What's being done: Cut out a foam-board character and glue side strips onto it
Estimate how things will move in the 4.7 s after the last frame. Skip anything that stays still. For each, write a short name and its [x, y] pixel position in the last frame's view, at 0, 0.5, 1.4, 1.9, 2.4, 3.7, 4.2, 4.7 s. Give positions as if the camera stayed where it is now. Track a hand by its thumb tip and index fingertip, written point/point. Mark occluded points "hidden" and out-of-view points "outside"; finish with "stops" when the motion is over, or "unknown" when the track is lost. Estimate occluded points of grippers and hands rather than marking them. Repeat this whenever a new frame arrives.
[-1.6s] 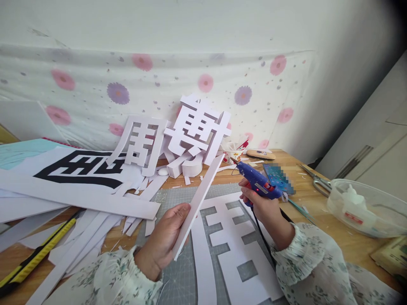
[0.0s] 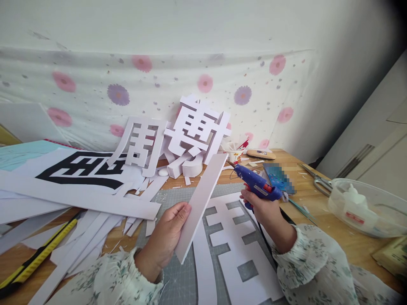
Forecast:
white foam-board strip: [201, 206] [201, 206] [195, 199] [206, 195] [197, 194] [189, 198] [183, 194] [189, 196]
blue hot glue gun: [256, 184] [257, 185] [253, 186] [230, 182] [211, 180] [202, 178] [200, 178] [205, 181]
long translucent glue stick: hidden hidden hidden hidden hidden [259, 187] [260, 196] [263, 207]
left hand: [194, 203]/[193, 217] [194, 204]/[193, 218] [188, 201]/[191, 209] [208, 214]/[215, 201] [204, 211]/[210, 200] [194, 208]/[199, 198] [197, 213]/[202, 200] [201, 217]/[208, 204]
right hand: [240, 189]/[245, 188] [241, 189]/[245, 189] [238, 194]/[241, 192] [228, 177]/[217, 186] unknown

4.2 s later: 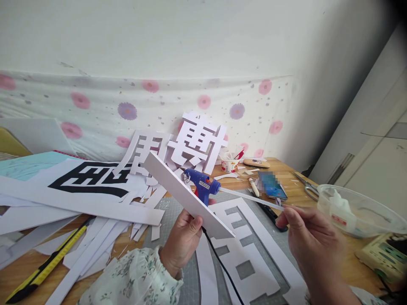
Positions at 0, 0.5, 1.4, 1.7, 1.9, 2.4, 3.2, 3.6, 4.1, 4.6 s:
white foam-board strip: [189, 197] [193, 199] [194, 201] [202, 206] [201, 204] [199, 206] [199, 207] [197, 207] [194, 205] [192, 203]
blue hot glue gun: [203, 184] [207, 187] [205, 187] [211, 190] [211, 185] [238, 188] [239, 193] [239, 194] [236, 198] [234, 202]
long translucent glue stick: [253, 199] [256, 208] [249, 207] [255, 213] [260, 205] [290, 201] [296, 211] [296, 212] [295, 213] [291, 213]
left hand: [201, 213]/[205, 203] [204, 217]/[210, 207] [198, 208]/[204, 200] [204, 214]/[211, 206] [200, 209]/[207, 202] [192, 201]/[204, 220] [193, 200]/[204, 227] [192, 200]/[200, 226] unknown
right hand: [285, 210]/[285, 215] [284, 218]/[283, 219] [255, 234]/[238, 192] [211, 200]/[205, 195] [207, 191]/[204, 192] [226, 195]/[229, 198] [224, 200]/[229, 200] [223, 202]/[227, 202] [221, 205]/[229, 210] [220, 211]/[224, 212]

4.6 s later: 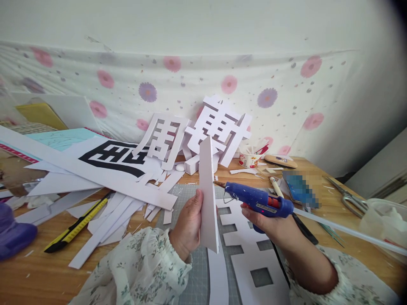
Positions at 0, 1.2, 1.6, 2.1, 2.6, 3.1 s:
white foam-board strip: [209, 195] [201, 187] [201, 187] [201, 186] [201, 187] [202, 192]
blue hot glue gun: [258, 202] [255, 213] [254, 213] [256, 213] [255, 214] [249, 215]
long translucent glue stick: [347, 231] [332, 229] [330, 232] [330, 231] [329, 227] [309, 218]
left hand: [201, 187]/[212, 208] [190, 181]/[207, 202] [192, 181]/[208, 200] [192, 182]/[207, 199] [192, 181]/[204, 197] [196, 181]/[205, 206]
right hand: [240, 208]/[245, 211] [237, 222]/[250, 227] [236, 223]/[243, 225] [239, 222]/[256, 225] [238, 223]/[251, 227] [232, 228]/[238, 229]

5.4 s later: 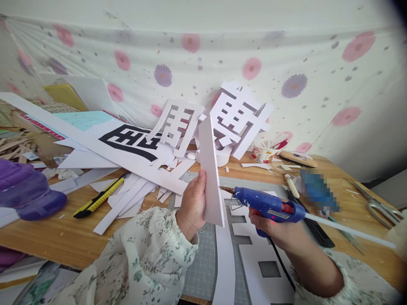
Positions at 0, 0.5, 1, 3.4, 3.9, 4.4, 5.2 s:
white foam-board strip: [211, 171] [208, 168] [205, 165] [207, 173] [206, 171] [205, 171] [238, 197]
blue hot glue gun: [268, 207] [268, 207] [266, 209] [256, 212] [254, 215] [260, 210] [253, 187]
long translucent glue stick: [349, 230] [352, 228] [353, 227] [313, 217] [310, 216] [322, 221] [326, 219]
left hand: [202, 168]/[217, 175] [199, 166]/[215, 171] [196, 164]/[211, 170] [201, 165]/[207, 194] [198, 165]/[203, 191] [197, 163]/[205, 186] [236, 197]/[244, 198]
right hand: [248, 218]/[256, 218] [249, 215]/[254, 215] [250, 221]/[261, 222] [242, 227]/[245, 231] [242, 232]/[248, 235] [247, 226]/[245, 227] unknown

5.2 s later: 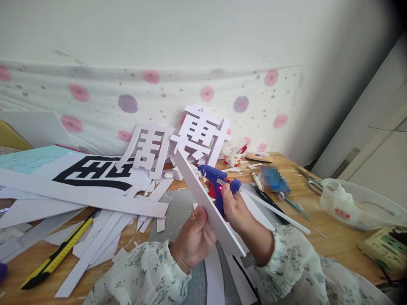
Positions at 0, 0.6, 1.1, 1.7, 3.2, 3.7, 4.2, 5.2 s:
white foam-board strip: [209, 205] [201, 199] [205, 202] [183, 182] [180, 181] [179, 182] [199, 198] [203, 204]
blue hot glue gun: [220, 193] [213, 179] [219, 182] [239, 192] [236, 206] [237, 211] [247, 187] [252, 185]
long translucent glue stick: [267, 204] [267, 202] [271, 215] [278, 190] [279, 196] [279, 194] [299, 203] [312, 204]
left hand: [206, 206]/[214, 205] [199, 201]/[208, 200] [200, 203]/[211, 201] [179, 184]/[187, 183] [173, 182]/[185, 185] [173, 181]/[183, 191] [198, 191]/[194, 216] [200, 195]/[200, 224]

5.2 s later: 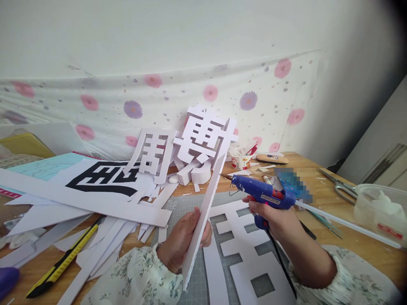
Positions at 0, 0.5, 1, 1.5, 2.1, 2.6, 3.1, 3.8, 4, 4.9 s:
white foam-board strip: [204, 216] [205, 220] [207, 221] [207, 224] [207, 225] stops
blue hot glue gun: [263, 195] [265, 193] [270, 188] [274, 184] [275, 183] [273, 185] [286, 179] [272, 185] stops
long translucent glue stick: [347, 225] [352, 225] [357, 224] [362, 223] [355, 220] [349, 217] [358, 220] [343, 215] stops
left hand: [200, 206]/[200, 240] [200, 207]/[201, 241] [202, 209]/[202, 242] [204, 210]/[201, 242] [204, 210]/[201, 243] [206, 211]/[200, 247] [206, 212]/[201, 249] [206, 214]/[199, 249] stops
right hand: [247, 203]/[248, 201] [249, 199]/[251, 198] [254, 194]/[258, 194] [258, 190]/[262, 190] [259, 189]/[264, 190] [257, 190]/[263, 192] [266, 186]/[273, 195] [256, 191]/[263, 198] [255, 192]/[262, 199] [257, 191]/[263, 194]

